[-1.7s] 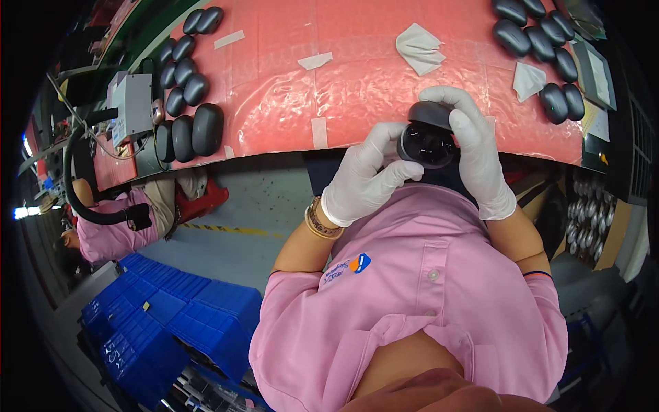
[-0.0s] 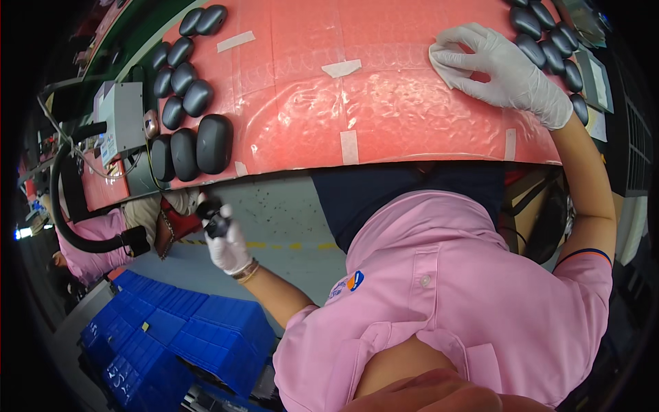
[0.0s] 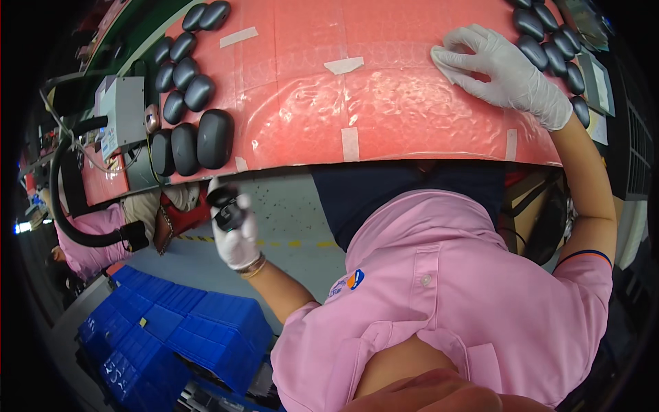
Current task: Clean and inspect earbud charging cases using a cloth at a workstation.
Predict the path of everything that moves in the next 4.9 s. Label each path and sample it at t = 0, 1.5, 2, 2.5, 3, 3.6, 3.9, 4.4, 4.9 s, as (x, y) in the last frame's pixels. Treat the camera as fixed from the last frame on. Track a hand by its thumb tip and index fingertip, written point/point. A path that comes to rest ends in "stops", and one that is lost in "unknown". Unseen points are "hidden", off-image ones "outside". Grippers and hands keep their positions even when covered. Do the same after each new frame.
dark gray earbud charging case: (227, 209) (418, 113) (423, 112) (421, 111) (429, 117) (427, 117) (420, 113) (424, 116) (452, 123)
white cleaning cloth: (443, 62) (474, 113) (446, 103) (429, 119) (454, 115) (468, 113) (439, 122) (434, 141) (454, 160)
left hand: (230, 230)/(218, 186) (431, 149)/(404, 76) (432, 141)/(416, 81) (423, 142)/(417, 86) (423, 140)/(428, 95) (428, 146)/(419, 87) (429, 139)/(415, 84) (438, 144)/(418, 96) (447, 148)/(446, 110)
right hand: (461, 70)/(442, 53) (481, 129)/(464, 109) (464, 125)/(446, 96) (449, 137)/(425, 112) (475, 131)/(455, 113) (471, 130)/(455, 119) (457, 146)/(434, 118) (437, 164)/(424, 134) (457, 164)/(442, 143)

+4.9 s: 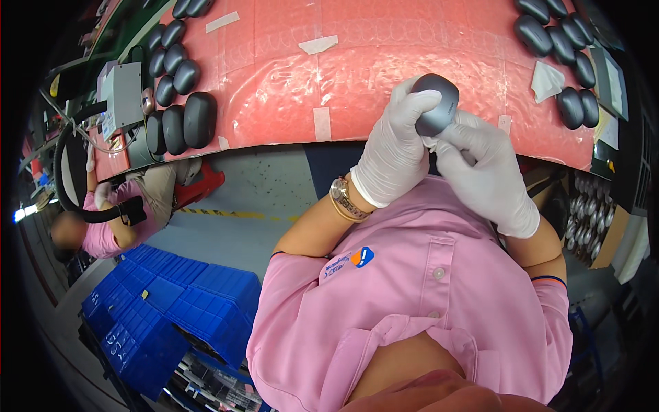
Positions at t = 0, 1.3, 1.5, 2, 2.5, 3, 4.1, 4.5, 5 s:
dark gray earbud charging case: (433, 104) (414, 89) (410, 92) (412, 98) (394, 96) (410, 101) (409, 82) (392, 86) (393, 88)
white cleaning cloth: (429, 143) (417, 101) (429, 80) (422, 130) (444, 66) (440, 67) (405, 100) (400, 92) (431, 31)
left hand: (431, 131)/(423, 88) (386, 94)/(415, 69) (384, 94)/(414, 71) (430, 139)/(390, 68) (376, 108)/(395, 73) (393, 127)/(406, 76) (362, 60)/(413, 66) (355, 52)/(419, 69) (400, 121)/(374, 48)
right hand: (438, 148)/(422, 125) (445, 123)/(420, 92) (447, 119)/(425, 84) (443, 146)/(416, 133) (455, 103)/(431, 69) (451, 109)/(424, 76) (425, 119)/(395, 102) (422, 114)/(397, 94) (415, 110)/(392, 56)

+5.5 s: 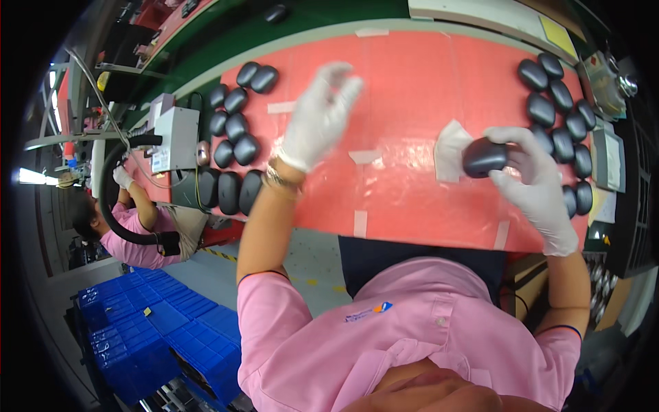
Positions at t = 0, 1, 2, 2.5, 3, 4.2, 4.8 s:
dark gray earbud charging case: (485, 157) (512, 102) stops
white cleaning cloth: (451, 150) (451, 150) (451, 150) (451, 150) (451, 150) hidden (482, 174)
dark gray earbud charging case: (275, 13) (425, 245) (393, 265) (238, 236) (201, 238) (423, 212) (414, 205)
left hand: (360, 86)/(351, 69) (409, 253)/(428, 212) (382, 272)/(404, 215) (239, 248)/(235, 232) (196, 236)/(198, 227) (428, 226)/(431, 185) (426, 233)/(411, 173)
right hand: (494, 178)/(491, 135) (429, 259)/(421, 232) (419, 209)/(408, 227) (462, 191)/(450, 182) (490, 166)/(482, 155) (444, 201)/(437, 191) (497, 184)/(477, 170)

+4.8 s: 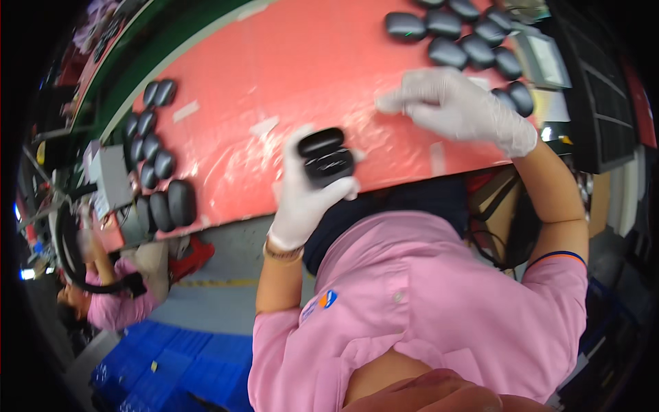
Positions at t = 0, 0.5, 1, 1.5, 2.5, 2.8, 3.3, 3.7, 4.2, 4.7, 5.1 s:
white cleaning cloth: (389, 102) (370, 114) (351, 126) (332, 138) (353, 134) (328, 145) (347, 132) (365, 125) (366, 126) (328, 159) (360, 153)
dark gray earbud charging case: (325, 157) (306, 144) (317, 141) (325, 146) (326, 147) (324, 147) (329, 148) (328, 149) (328, 148) (334, 143) (343, 153)
left hand: (350, 183)/(316, 127) (336, 165)/(284, 117) (342, 162)/(294, 119) (353, 167)/(306, 124) (350, 172)/(305, 119) (352, 169)/(308, 123) (345, 171)/(307, 122) (345, 173)/(308, 121) (348, 174)/(307, 119) (349, 172)/(315, 122) (348, 175)/(325, 130)
right hand: (412, 109)/(384, 101) outside outside (363, 153)/(334, 135) (387, 149)/(350, 130) (357, 169)/(321, 142) (381, 147)/(346, 126) (396, 144)/(361, 121) (393, 144)/(360, 121) (367, 166)/(329, 150) (392, 157)/(361, 147)

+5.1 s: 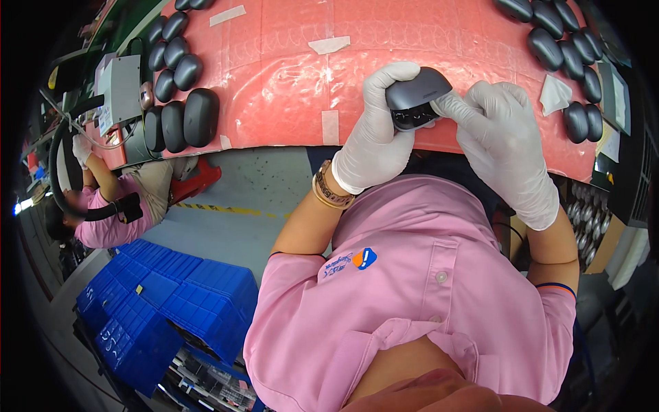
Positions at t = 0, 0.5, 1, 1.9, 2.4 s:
white cleaning cloth: (442, 105) (453, 100) (410, 118) (438, 101) (440, 89)
dark gray earbud charging case: (416, 98) (413, 94) (402, 96) stops
left hand: (411, 124)/(406, 66) (415, 125)/(409, 67) (423, 128)/(391, 64) (407, 133)/(378, 50) (407, 147)/(396, 61)
right hand: (470, 121)/(445, 98) (455, 120)/(439, 101) (433, 149)/(407, 117) (451, 135)/(432, 100) (449, 118)/(435, 81)

